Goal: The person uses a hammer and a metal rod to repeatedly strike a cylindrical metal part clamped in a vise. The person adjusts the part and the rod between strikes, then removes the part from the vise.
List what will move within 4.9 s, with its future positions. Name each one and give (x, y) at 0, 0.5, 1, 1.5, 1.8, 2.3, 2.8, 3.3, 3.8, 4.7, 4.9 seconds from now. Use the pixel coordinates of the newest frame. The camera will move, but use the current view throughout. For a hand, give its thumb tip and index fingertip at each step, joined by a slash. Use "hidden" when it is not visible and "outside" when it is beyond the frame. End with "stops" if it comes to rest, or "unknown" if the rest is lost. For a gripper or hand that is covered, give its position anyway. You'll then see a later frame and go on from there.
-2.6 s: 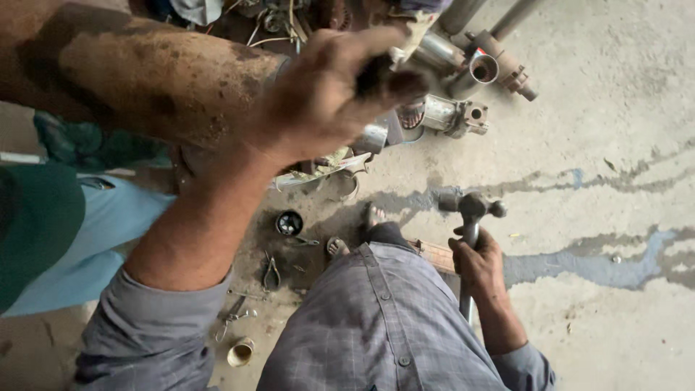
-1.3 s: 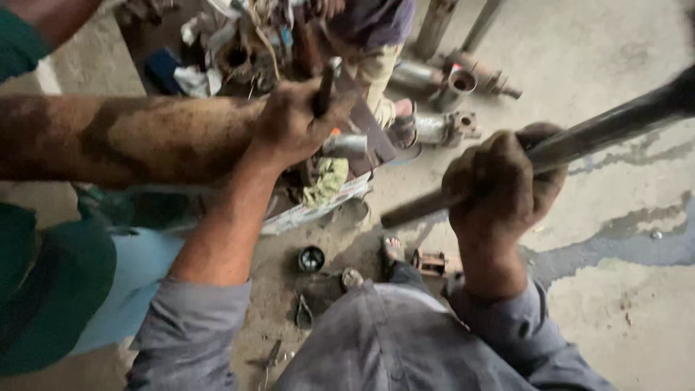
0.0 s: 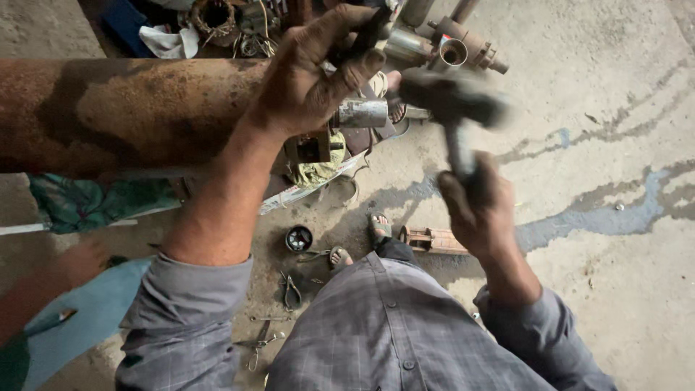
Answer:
ball-peen hammer with steel handle: (459, 147) (477, 154) (441, 140) (514, 151) (553, 113) (545, 99) (547, 117) (522, 157) (412, 104) (501, 122) (427, 129)
dark tapered metal punch rod: (370, 33) (370, 30) (378, 31) (361, 35) (351, 45) (335, 69) (327, 49) (341, 47) (312, 55) (325, 81) (319, 90)
left hand: (370, 59)/(380, 32) (374, 64)/(380, 45) (380, 61)/(380, 41) (372, 69)/(364, 54) (367, 70)/(360, 49) (357, 78)/(348, 62) (349, 80)/(342, 63) (361, 79)/(358, 51) (354, 75)/(345, 55) (348, 100)/(339, 96) (350, 100)/(330, 98)
right hand: (446, 174)/(455, 166) (464, 165)/(461, 176) (453, 173)/(475, 167) (475, 178)/(485, 172) (510, 136)/(522, 122) (502, 98)/(509, 100) (495, 138)/(509, 138) (481, 176)/(495, 167) (399, 150)/(407, 119) (440, 152)/(454, 141) (406, 156)/(423, 145)

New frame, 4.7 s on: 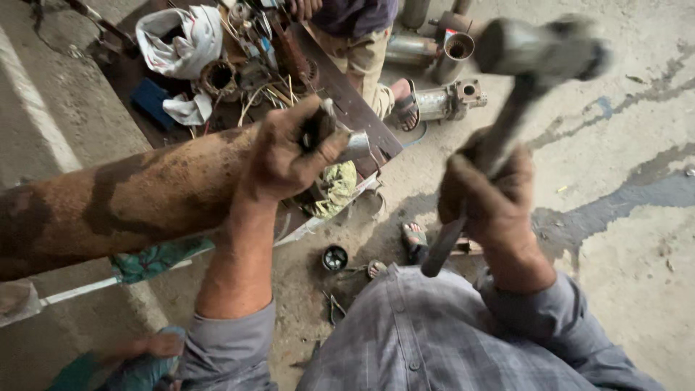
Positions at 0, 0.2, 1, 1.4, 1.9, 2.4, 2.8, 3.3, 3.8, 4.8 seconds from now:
ball-peen hammer with steel handle: (506, 128) (430, 147) (532, 130) (625, 126) (645, 162) (437, 180) (393, 144) (365, 124) (357, 116) (378, 132)
dark tapered metal punch rod: (318, 124) (316, 131) (314, 123) (314, 121) (312, 107) (316, 98) (312, 110) (333, 109) (298, 98) (309, 91)
left hand: (343, 138)/(334, 134) (347, 135)/(329, 134) (337, 125)/(321, 131) (338, 121)/(317, 128) (345, 122)/(313, 132) (347, 128)/(327, 120) (350, 131)/(325, 130) (373, 137)/(338, 124) (343, 120)/(323, 112) (349, 115)/(319, 121)
right hand: (447, 169)/(460, 155) (413, 177)/(429, 163) (531, 121)/(532, 134) (618, 88)/(584, 121) (594, 159)/(613, 163) (437, 199)/(443, 179) (395, 152)/(393, 136) (379, 142)/(375, 138) (417, 160)/(418, 151) (404, 158)/(410, 141)

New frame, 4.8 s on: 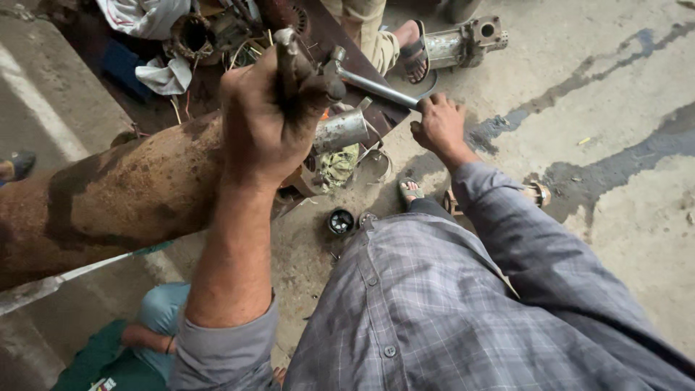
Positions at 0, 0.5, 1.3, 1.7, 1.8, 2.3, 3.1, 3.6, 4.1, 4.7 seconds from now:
ball-peen hammer with steel handle: (380, 90) (371, 93) (493, 168) (430, 176) (551, 169) outside outside (633, 72) (432, 115) hidden
dark tapered metal punch rod: (287, 65) (266, 98) (306, 52) (314, 54) (319, 56) (325, 55) (312, 72) (317, 75) (331, 81) (229, 68)
left hand: (335, 96)/(304, 98) (317, 81)/(293, 123) (341, 56)/(312, 85) (349, 55)/(324, 78) (348, 56)/(333, 75) (353, 60)/(337, 71) (347, 56)/(330, 70) (346, 66)/(324, 80) (365, 69)/(337, 88) (273, 42)/(275, 76)
right hand: (410, 120)/(417, 99) (395, 106)/(394, 91) (442, 144)/(472, 119) (409, 148)/(432, 123) (472, 128)/(495, 107) (525, 116)/(538, 116) (600, 47)/(607, 69) (534, 88)/(553, 86) (438, 129)/(446, 105) (369, 115)/(366, 103)

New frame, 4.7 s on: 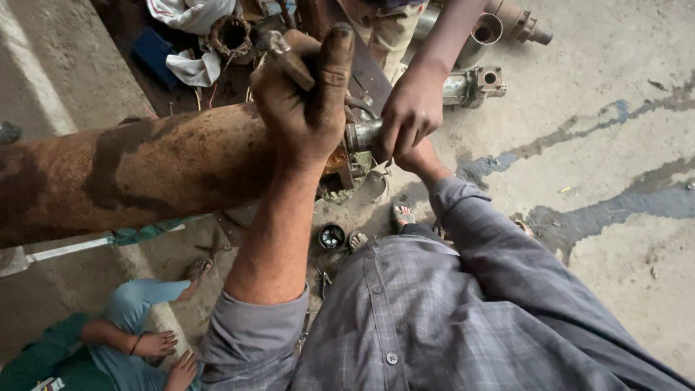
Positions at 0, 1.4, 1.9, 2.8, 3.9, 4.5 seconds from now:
short thick square metal bar: hidden hidden hidden (445, 176) (336, 115) (335, 114)
left hand: (338, 45)/(326, 77) (331, 194)/(317, 194) (365, 175)/(352, 172) (412, 238)/(396, 199) (368, 122)/(348, 100) (363, 135)/(349, 99)
right hand: (381, 134)/(380, 123) (378, 122)/(369, 114) (373, 130)/(367, 111) (458, 162)/(450, 166) (403, 193)/(403, 188) (386, 177)/(392, 173)

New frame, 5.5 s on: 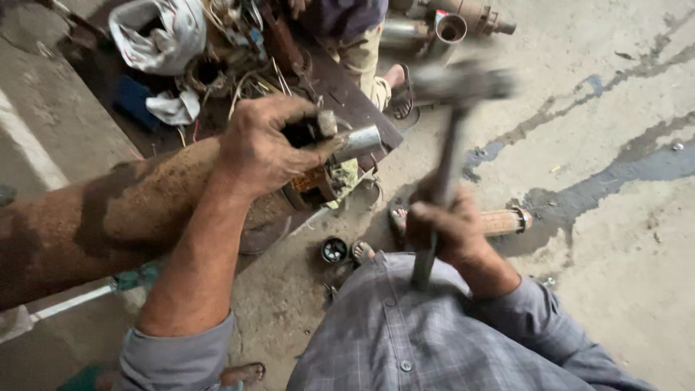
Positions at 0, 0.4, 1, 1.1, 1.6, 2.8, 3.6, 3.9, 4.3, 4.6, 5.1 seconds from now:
ball-peen hammer with steel handle: (448, 163) (438, 161) (505, 140) (532, 140) (480, 182) (432, 155) (577, 160) (384, 186) (501, 165) (513, 182) (395, 173)
short thick square metal bar: (317, 127) (312, 132) (313, 141) (306, 133) (315, 133) (297, 137) (313, 142) (280, 152) (301, 128) (307, 132) (291, 144)
left hand: (341, 141)/(319, 124) (339, 148)/(321, 124) (340, 146)/(326, 133) (337, 141)/(324, 123) (336, 139)/(328, 80) (333, 152)/(316, 122) (339, 159)/(326, 125) (328, 158)/(310, 134) (336, 145)/(307, 124) (334, 157)/(310, 113) (322, 159)/(316, 127)
right hand: (416, 204)/(419, 193) (416, 196)/(421, 184) (436, 201)/(445, 188) (453, 199)/(467, 187) (436, 226)/(446, 215) (387, 198)/(402, 189) (502, 169)/(512, 171) (375, 216)/(381, 205) (443, 204)/(457, 194) (449, 205)/(466, 188) (372, 204)/(385, 186)

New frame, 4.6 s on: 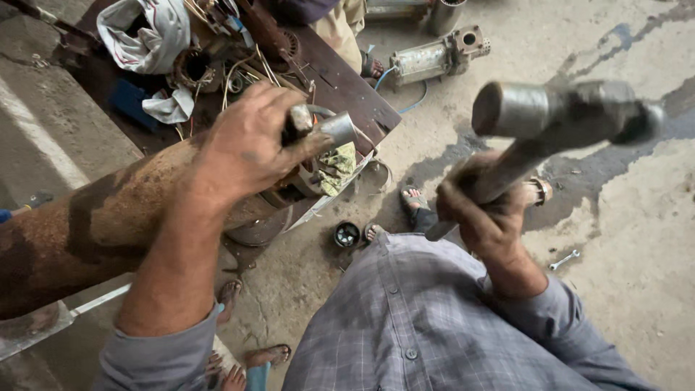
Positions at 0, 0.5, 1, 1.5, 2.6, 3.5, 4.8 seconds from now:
ball-peen hammer with steel handle: (516, 163) (384, 160) (393, 160) (413, 157) (484, 160) (473, 163) (479, 132)
short thick square metal bar: (298, 123) (280, 138) (280, 137) (281, 139) (277, 130) (281, 129) (288, 138)
left hand: (326, 147)/(300, 102) (315, 150)/(305, 118) (312, 150)/(298, 113) (312, 151)/(300, 119) (310, 138)/(294, 100) (316, 146)/(300, 105) (316, 153)/(302, 127)
right hand: (452, 189)/(470, 169) (371, 193)/(382, 173) (376, 190)/(392, 181) (395, 179)/(403, 165) (443, 187)/(460, 175) (436, 192)/(452, 179) (424, 166)/(432, 162)

